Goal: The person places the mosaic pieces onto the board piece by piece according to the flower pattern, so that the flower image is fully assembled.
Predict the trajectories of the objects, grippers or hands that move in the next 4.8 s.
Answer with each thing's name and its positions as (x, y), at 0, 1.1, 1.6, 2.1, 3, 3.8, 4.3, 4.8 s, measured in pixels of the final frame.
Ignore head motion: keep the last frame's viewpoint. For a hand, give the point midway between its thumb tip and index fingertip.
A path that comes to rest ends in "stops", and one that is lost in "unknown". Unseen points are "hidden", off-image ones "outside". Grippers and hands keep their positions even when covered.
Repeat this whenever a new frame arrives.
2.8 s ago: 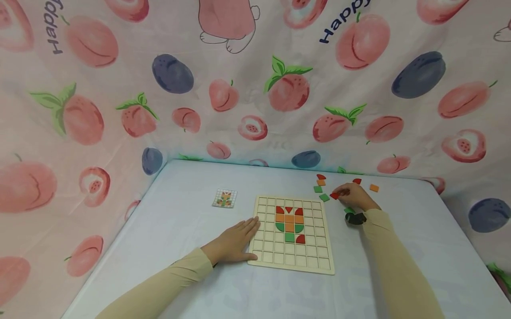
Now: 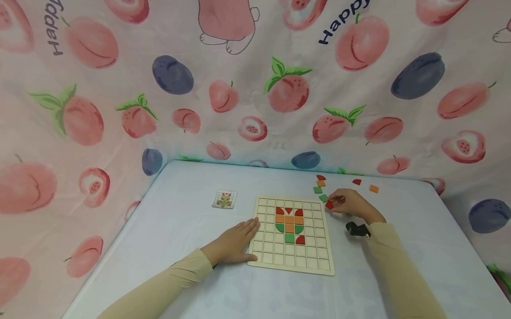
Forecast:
red quarter-circle tile: (329, 206) (280, 234) (279, 237) stops
right hand: (330, 206) (280, 236) (280, 238) (283, 239) (310, 220) (349, 210) (349, 212) (350, 215)

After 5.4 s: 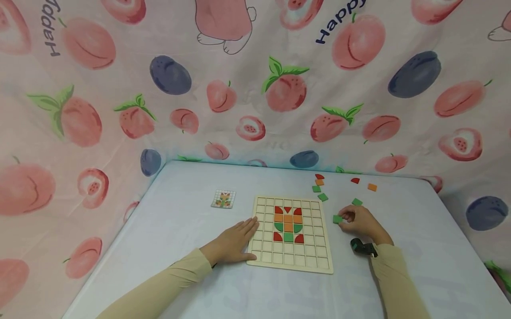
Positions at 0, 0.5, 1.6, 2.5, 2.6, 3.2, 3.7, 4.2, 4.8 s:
green square tile: (338, 219) (318, 228) (309, 239) stops
green square tile: (357, 202) (357, 202) (357, 202) (357, 202) (357, 202) (357, 202) (357, 203) (348, 209) (310, 215)
right hand: (340, 220) (320, 229) (311, 241) (354, 202) (356, 202) (358, 203) (359, 205) (349, 211) (311, 217)

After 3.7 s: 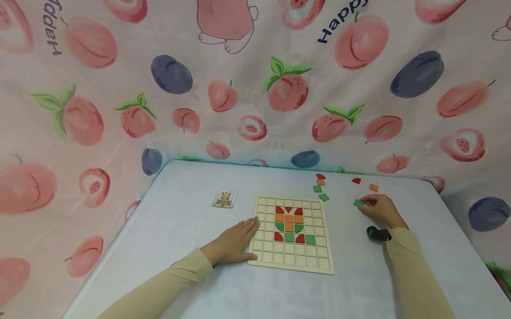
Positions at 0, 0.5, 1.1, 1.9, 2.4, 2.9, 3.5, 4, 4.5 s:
green square tile: (359, 203) (349, 209) (311, 215) (270, 231) (269, 235) stops
right hand: (360, 205) (350, 211) (312, 217) (272, 232) (270, 236) (270, 236) (296, 213) (326, 190) (323, 185)

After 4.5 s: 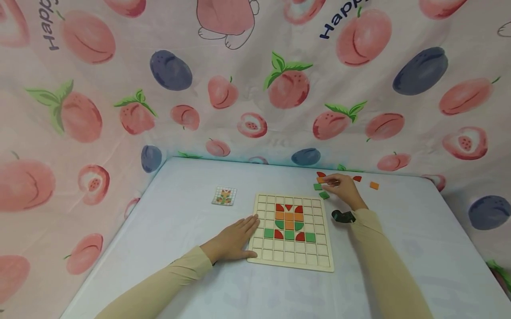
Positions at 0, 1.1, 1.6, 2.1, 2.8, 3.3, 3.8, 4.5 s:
orange square tile: (320, 180) (321, 181) (327, 187) (328, 187) (331, 193) (311, 209) (289, 230) (278, 243)
right hand: (323, 183) (323, 183) (329, 188) (330, 188) (331, 195) (313, 210) (290, 232) (280, 245)

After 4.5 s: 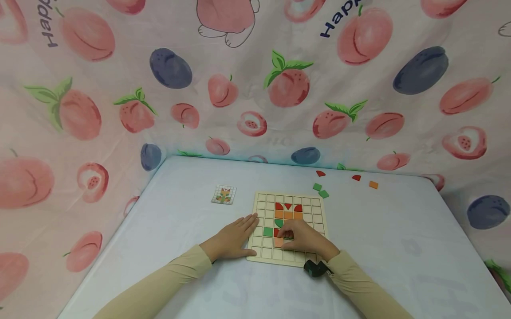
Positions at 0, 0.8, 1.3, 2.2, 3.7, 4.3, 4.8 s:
green square tile: (323, 194) (323, 194) (323, 194) (324, 194) (330, 202) (318, 215) (296, 235)
right hand: (280, 244) (298, 226) (324, 195) (324, 193) (332, 203) (319, 217) (298, 238)

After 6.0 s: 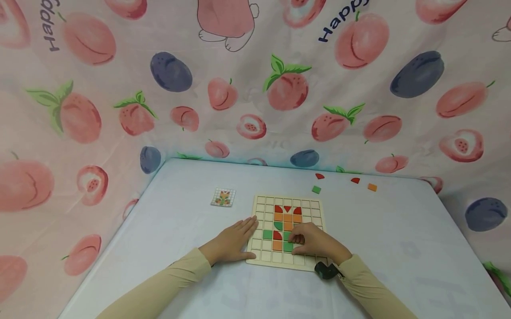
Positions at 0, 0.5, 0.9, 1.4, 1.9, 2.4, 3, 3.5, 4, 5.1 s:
orange square tile: (372, 187) (372, 187) (372, 187) (372, 187) (372, 187) (370, 188) (365, 200) (353, 210) (335, 217) (300, 244)
right hand: (291, 249) (313, 221) (350, 190) (371, 185) (373, 188) (371, 190) (365, 202) (355, 211) (337, 218) (301, 244)

